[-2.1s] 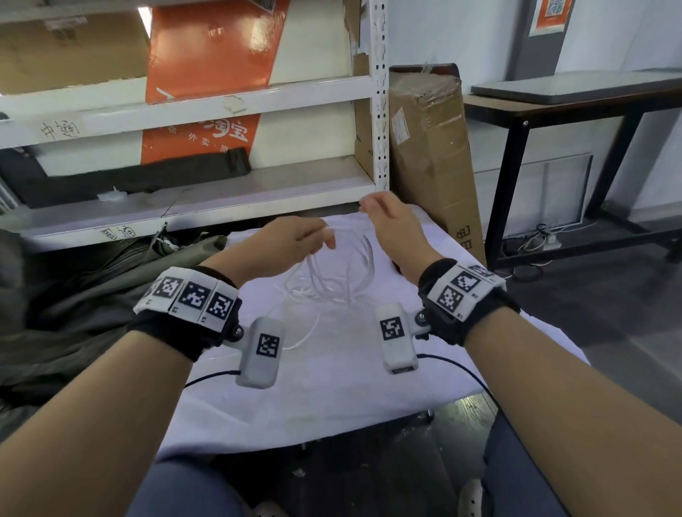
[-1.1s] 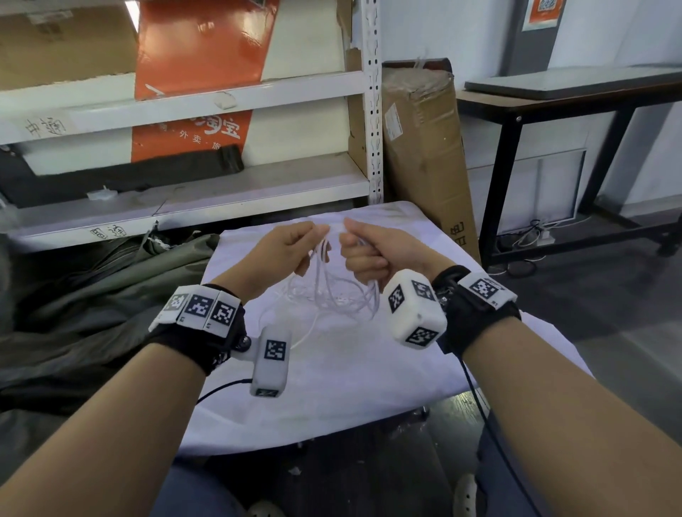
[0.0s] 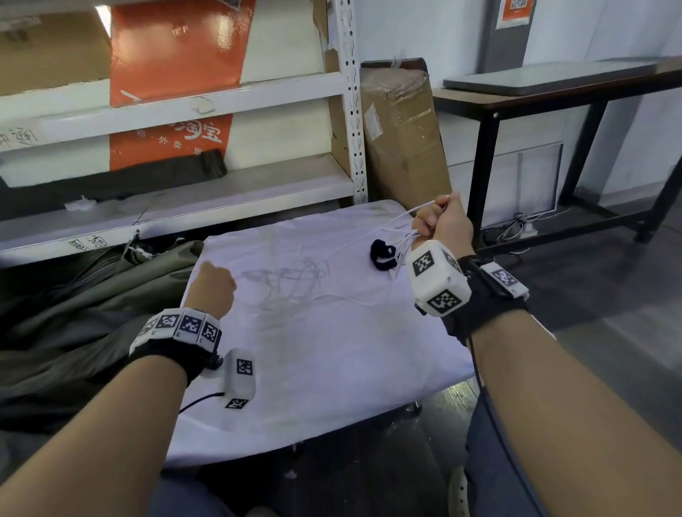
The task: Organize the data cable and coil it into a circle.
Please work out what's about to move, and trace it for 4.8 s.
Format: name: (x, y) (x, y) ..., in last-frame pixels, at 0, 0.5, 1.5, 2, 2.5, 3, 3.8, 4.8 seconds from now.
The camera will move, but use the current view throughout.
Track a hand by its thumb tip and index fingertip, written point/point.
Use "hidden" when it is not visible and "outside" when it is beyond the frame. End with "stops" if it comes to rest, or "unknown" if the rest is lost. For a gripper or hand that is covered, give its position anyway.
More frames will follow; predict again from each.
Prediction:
white data cable: (320, 267) (346, 234) (319, 266) (334, 232) (344, 258) (352, 287) (320, 306) (320, 290)
left hand: (226, 281)/(239, 280) (313, 237)/(321, 233) (198, 285)/(211, 285) (220, 240)/(215, 218) (333, 215)/(349, 236) (307, 308)/(317, 315) (323, 307)/(333, 312) (297, 304)/(311, 292)
right hand: (449, 195)/(440, 204) (395, 173)/(387, 196) (477, 219)/(460, 224) (401, 203)/(393, 218) (361, 182)/(370, 205) (440, 225)/(441, 223) (311, 275)/(315, 286) (359, 239)/(353, 256)

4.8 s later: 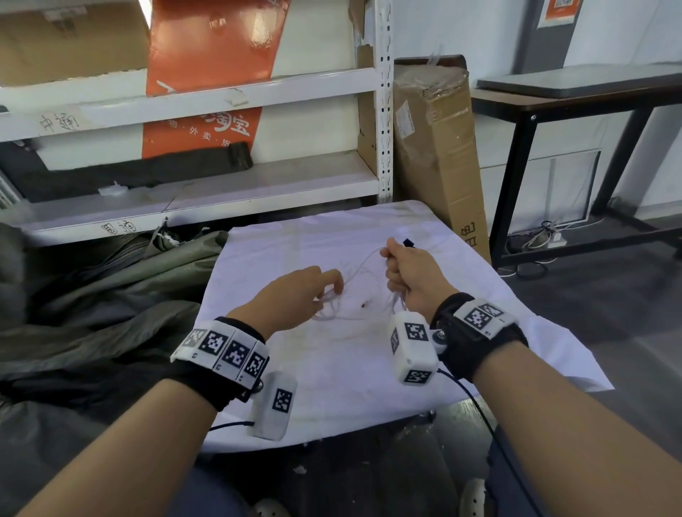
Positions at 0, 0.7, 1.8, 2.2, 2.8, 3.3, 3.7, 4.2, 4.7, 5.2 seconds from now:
white data cable: (346, 288) (358, 271) (355, 286) (330, 294) (343, 297) (355, 304) (351, 307) (348, 306) (339, 308) (323, 310)
left hand: (322, 300)/(337, 289) (301, 264)/(315, 271) (322, 277)/(311, 286) (296, 246)/(288, 250) (290, 274)/(330, 258) (346, 306)/(328, 295) (336, 298)/(323, 295) (334, 269)/(328, 287) (298, 261)/(308, 262) (273, 267)/(275, 271)
right hand: (389, 238)/(382, 255) (470, 228)/(452, 234) (420, 224)/(414, 241) (426, 235)/(419, 249) (418, 234)/(410, 247) (416, 235)/(407, 248) (435, 239)/(422, 248) (442, 241)/(428, 250) (479, 244)/(463, 248) (490, 248)/(475, 252)

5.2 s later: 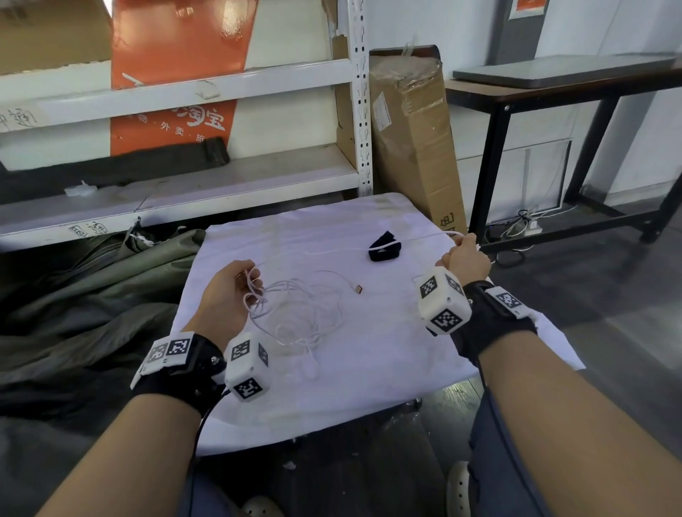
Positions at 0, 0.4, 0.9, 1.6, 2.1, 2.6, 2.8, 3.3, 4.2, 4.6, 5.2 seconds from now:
white data cable: (304, 306) (298, 309) (286, 307) (344, 285) (361, 229) (352, 295) (347, 314) (324, 330) (321, 314) (306, 273) (303, 288)
left hand: (250, 264)/(253, 268) (226, 269)/(230, 261) (252, 249)/(250, 270) (322, 241)/(334, 253) (328, 278)/(328, 301) (310, 308)/(315, 317) (313, 328)/(320, 328) (326, 330)/(336, 329) (283, 296)/(286, 290) (233, 247)/(237, 237) (219, 274)/(226, 261)
right hand: (467, 238)/(452, 242) (470, 242)/(457, 242) (443, 228)/(430, 236) (340, 245)/(348, 266) (423, 171)/(434, 186) (457, 222)/(455, 225) (439, 225)/(434, 224) (344, 276)/(334, 280) (363, 235)/(364, 256) (431, 228)/(419, 240) (429, 227)/(419, 241)

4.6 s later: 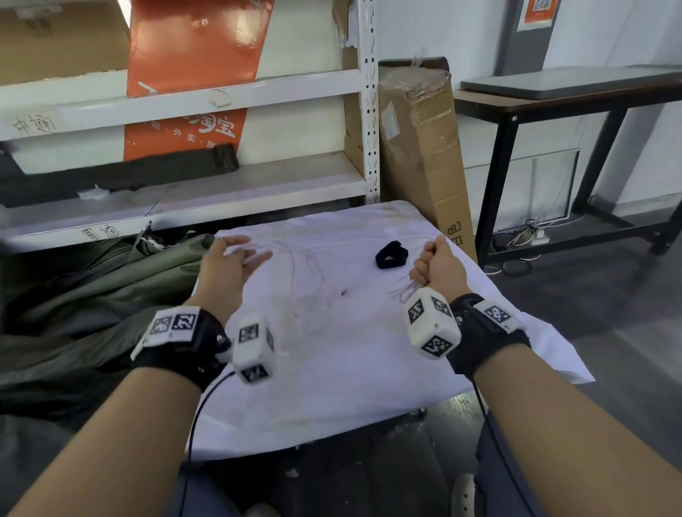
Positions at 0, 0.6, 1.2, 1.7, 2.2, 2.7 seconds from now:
white data cable: (314, 279) (312, 294) (333, 304) (319, 259) (289, 289) (353, 272)
left hand: (243, 253)/(248, 243) (228, 278)/(236, 266) (317, 301)/(314, 301) (280, 243)/(294, 257) (229, 301)/(233, 295) (293, 293)/(299, 278)
right hand: (439, 237)/(428, 249) (438, 235)/(427, 250) (429, 224)/(419, 240) (443, 229)/(435, 241) (446, 228)/(437, 240) (443, 222)/(433, 234)

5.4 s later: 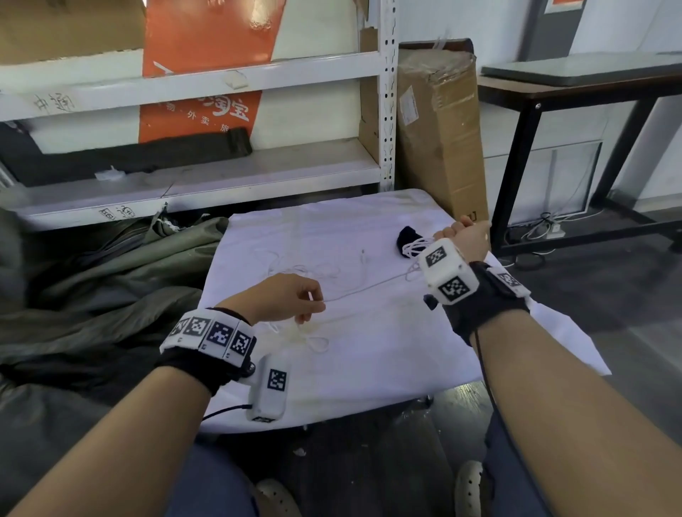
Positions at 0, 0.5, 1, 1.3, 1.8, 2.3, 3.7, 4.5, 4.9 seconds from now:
white data cable: (362, 290) (362, 281) (373, 310) (359, 298) (360, 290) (347, 277) (391, 227) (367, 275) (370, 295)
left hand: (325, 304)/(318, 311) (314, 294)/(313, 302) (327, 295)/(330, 302) (347, 293)/(347, 297) (349, 281)/(327, 282) (308, 267)/(311, 259) (307, 271)/(295, 293) (295, 279)/(290, 288) (317, 294)/(295, 306)
right hand: (483, 223)/(462, 223) (485, 210)/(459, 215) (441, 219)/(432, 220) (367, 260)/(361, 267) (347, 276)/(348, 285) (346, 274)/(358, 290) (452, 191)/(459, 204) (496, 242)/(485, 241) (419, 235)/(414, 230)

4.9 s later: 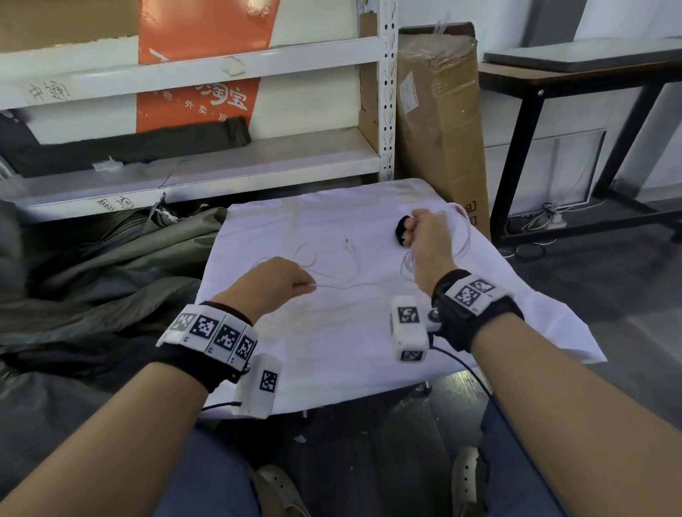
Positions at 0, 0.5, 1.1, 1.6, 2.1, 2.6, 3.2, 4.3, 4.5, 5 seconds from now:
white data cable: (368, 284) (350, 269) (350, 261) (353, 233) (359, 243) (354, 258) (361, 248) (333, 239) (344, 230) (356, 210)
left hand: (315, 283)/(293, 295) (340, 269)/(341, 267) (324, 270)/(335, 245) (301, 226)/(306, 235) (324, 256)/(336, 246) (324, 254)/(321, 259) (326, 245)/(321, 253) (291, 227)/(298, 229) (274, 224)/(280, 224) (273, 194)/(275, 198)
right hand: (417, 223)/(412, 217) (351, 267)/(342, 276) (361, 238)/(363, 254) (374, 211)/(373, 225) (357, 228)/(358, 241) (360, 226)/(364, 240) (371, 225)/(381, 235) (389, 218)/(392, 231) (409, 213)/(416, 226) (422, 204)/(420, 220)

